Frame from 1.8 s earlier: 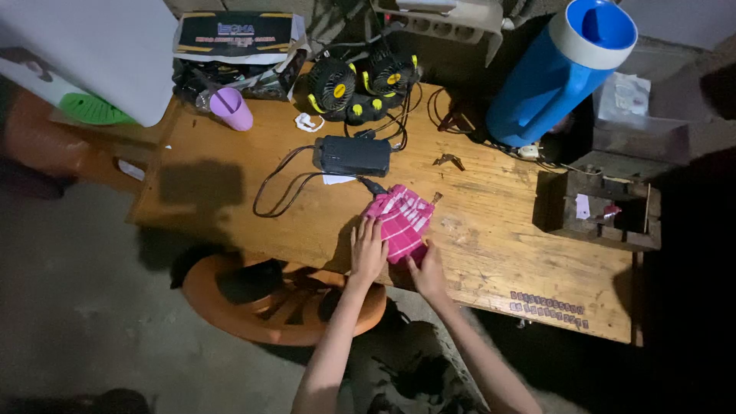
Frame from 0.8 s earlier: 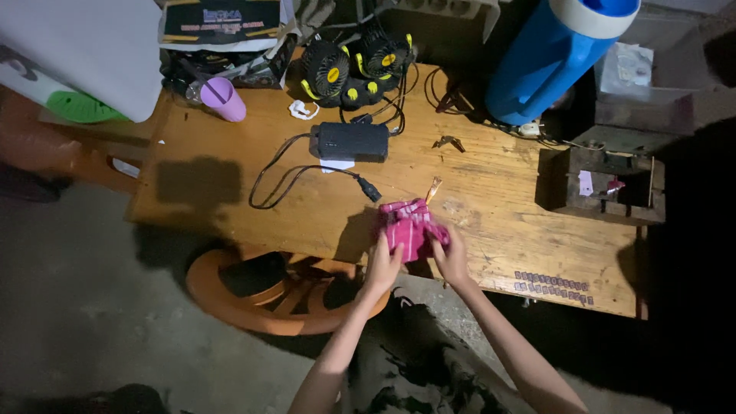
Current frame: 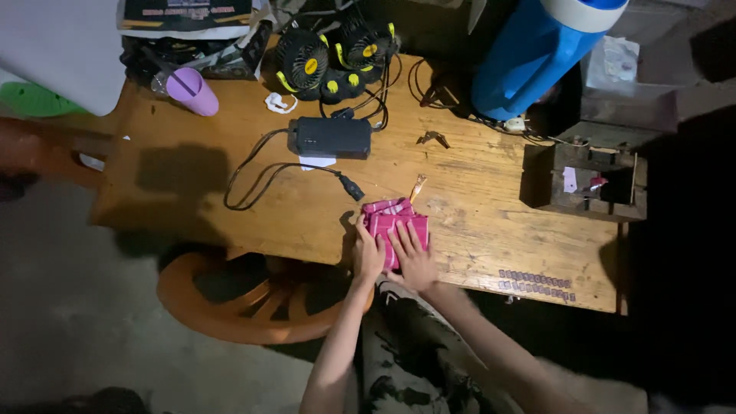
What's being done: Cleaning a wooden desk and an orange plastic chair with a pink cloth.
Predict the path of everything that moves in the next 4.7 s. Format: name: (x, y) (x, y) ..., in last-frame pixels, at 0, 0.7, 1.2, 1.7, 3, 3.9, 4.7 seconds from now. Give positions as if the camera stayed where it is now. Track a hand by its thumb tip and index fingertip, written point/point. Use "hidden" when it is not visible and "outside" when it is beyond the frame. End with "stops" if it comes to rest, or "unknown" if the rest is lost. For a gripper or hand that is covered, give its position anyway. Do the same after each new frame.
pink checked cloth: (394, 231) (448, 175) (421, 217) (317, 218) (381, 244) (430, 182) (475, 198)
black power adapter with cord: (330, 138) (330, 138) (330, 138) (330, 138) (337, 172) (360, 165) (441, 98)
left hand: (379, 234)/(361, 213) (246, 317)/(231, 316) (199, 325)/(171, 334) (223, 306)/(208, 298) (322, 182)/(318, 178) (338, 199)/(360, 155) (416, 133)/(433, 89)
right hand: (382, 272)/(391, 230) (423, 199)/(445, 173) (401, 246)/(414, 211) (306, 253)/(303, 216) (362, 275)/(371, 241) (404, 208)/(420, 176) (444, 219)/(466, 189)

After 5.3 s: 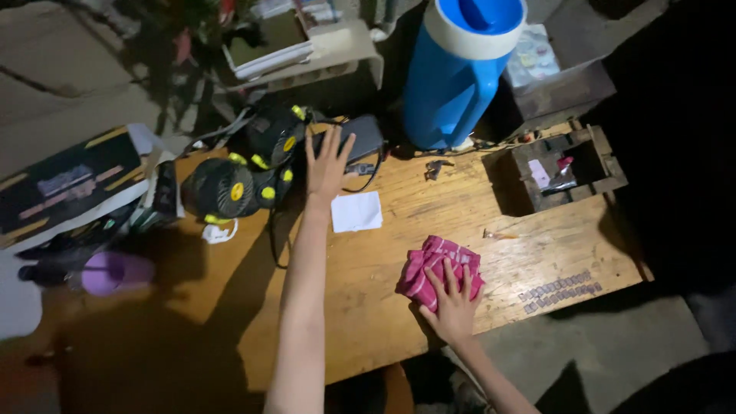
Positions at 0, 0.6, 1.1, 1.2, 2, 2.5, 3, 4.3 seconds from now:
pink checked cloth: (442, 273) (299, 298) (341, 221) (364, 211) (276, 348) (328, 317) (496, 245) (241, 362)
orange plastic chair: (374, 393) (374, 393) (374, 393) (374, 393) (374, 393) outside outside outside
white piece of paper: (357, 212) (357, 212) (358, 173) (364, 190) stops
left hand: (351, 178)/(350, 136) (296, 220)/(299, 203) (281, 237)/(278, 212) (273, 237)/(277, 224) outside outside outside outside
right hand: (420, 309)/(428, 269) (300, 340)/(273, 308) (330, 257)/(329, 223) (351, 244)/(352, 211) (287, 399)/(268, 366) (335, 362)/(315, 332) (472, 268)/(481, 237) (249, 407)/(223, 384)

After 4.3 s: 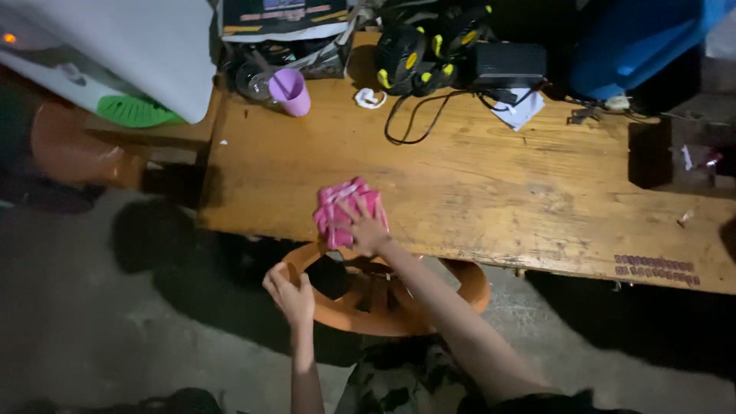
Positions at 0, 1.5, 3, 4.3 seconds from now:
pink checked cloth: (350, 213) (506, 391) outside outside
orange plastic chair: (379, 293) (357, 309) (309, 349) (355, 409)
left hand: (304, 274)/(287, 265) (266, 298)/(241, 294) (262, 399)/(263, 394) outside
right hand: (345, 250)/(330, 223) (508, 390)/(509, 383) outside outside

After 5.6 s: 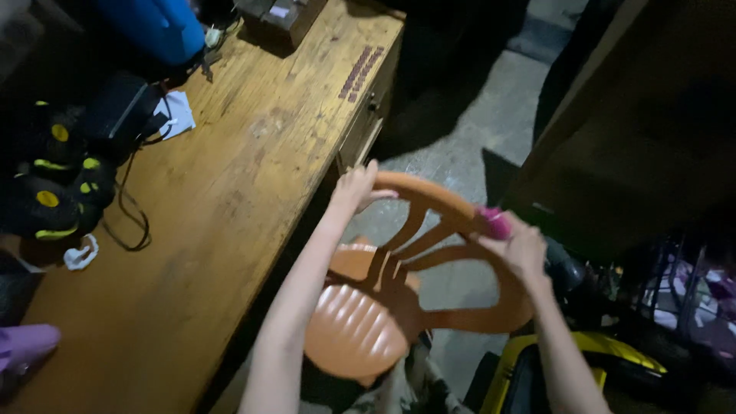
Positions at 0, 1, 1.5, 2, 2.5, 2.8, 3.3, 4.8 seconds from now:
pink checked cloth: (493, 222) (514, 158) (459, 164) (431, 117) (414, 130) (421, 124) (408, 119) (397, 137)
orange plastic chair: (391, 282) (454, 244) (447, 257) (427, 236) (417, 233) (413, 228) (401, 221) (427, 206)
left hand: (398, 197)/(371, 171) (419, 242)/(389, 244) (384, 238)/(368, 241) (353, 187)/(341, 182) (343, 192)/(329, 180) (341, 183)/(327, 173) (340, 171)/(341, 181) (366, 155)/(361, 167)
right hand: (475, 236)/(494, 215) (530, 182)/(525, 140) (464, 186)/(464, 154) (443, 142)/(448, 99) (415, 149)/(428, 114) (412, 153)/(413, 107) (407, 138)/(417, 112) (380, 153)/(395, 127)

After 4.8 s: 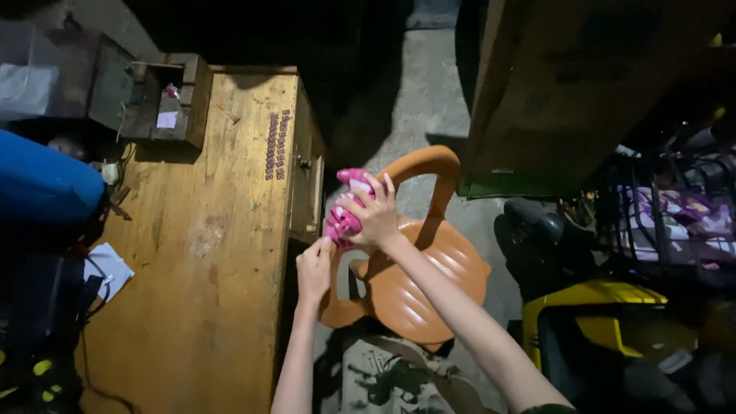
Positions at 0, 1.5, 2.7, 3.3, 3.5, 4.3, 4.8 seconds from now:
pink checked cloth: (350, 207) (369, 158) (267, 209) (267, 183) (265, 182) (285, 160) (270, 184)
orange plastic chair: (408, 259) (388, 254) (378, 229) (368, 232) (362, 231) stops
left hand: (327, 237)/(328, 247) (298, 223)/(301, 234) (277, 268)/(270, 262) (274, 268)/(251, 253) (270, 266)/(251, 248) (266, 265)/(247, 243) (269, 262)/(250, 241)
right hand: (340, 229)/(343, 200) (350, 186)/(378, 165) (267, 245)/(258, 208) (262, 215)/(256, 177) (259, 211)/(254, 176) (269, 189)/(280, 151) (251, 215)/(258, 174)

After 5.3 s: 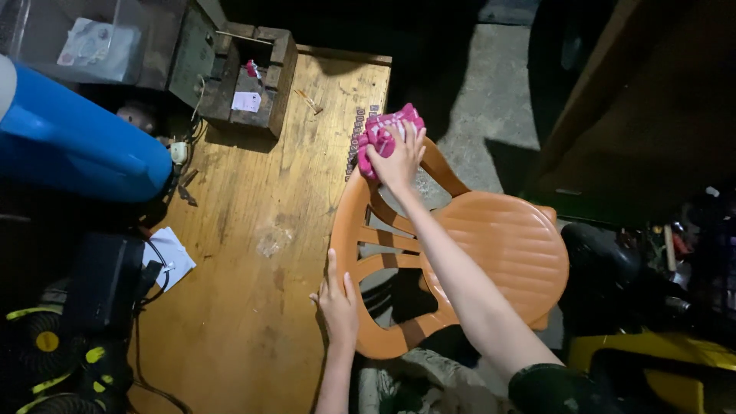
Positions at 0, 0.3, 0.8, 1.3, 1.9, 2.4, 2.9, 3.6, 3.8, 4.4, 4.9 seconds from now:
pink checked cloth: (389, 138) (360, 173) (395, 146) (437, 173) (457, 190) (408, 142) (360, 229) (425, 248) (428, 247) (409, 257) (449, 257)
orange plastic chair: (446, 251) (447, 252) (446, 245) (433, 230) (439, 233) (447, 254) (449, 268) (464, 269) (467, 267) (465, 256) (471, 250)
left hand: (346, 274)/(329, 251) (349, 276)/(329, 252) (347, 277)/(325, 253) (339, 274)/(323, 253) (344, 275)/(316, 255) (350, 280)/(327, 270) (356, 291)/(329, 264) (366, 300)/(343, 276) (367, 301)/(343, 274) (352, 316)/(354, 312) (358, 304)/(348, 298)
right hand: (368, 148)/(387, 125) (335, 201)/(351, 164) (367, 155)/(406, 131) (445, 156)/(463, 178) (468, 173)/(453, 171) (389, 161)/(404, 139) (351, 268)/(348, 244) (412, 261)/(439, 238) (404, 268)/(425, 243) (393, 275)/(407, 245) (442, 257)/(452, 246)

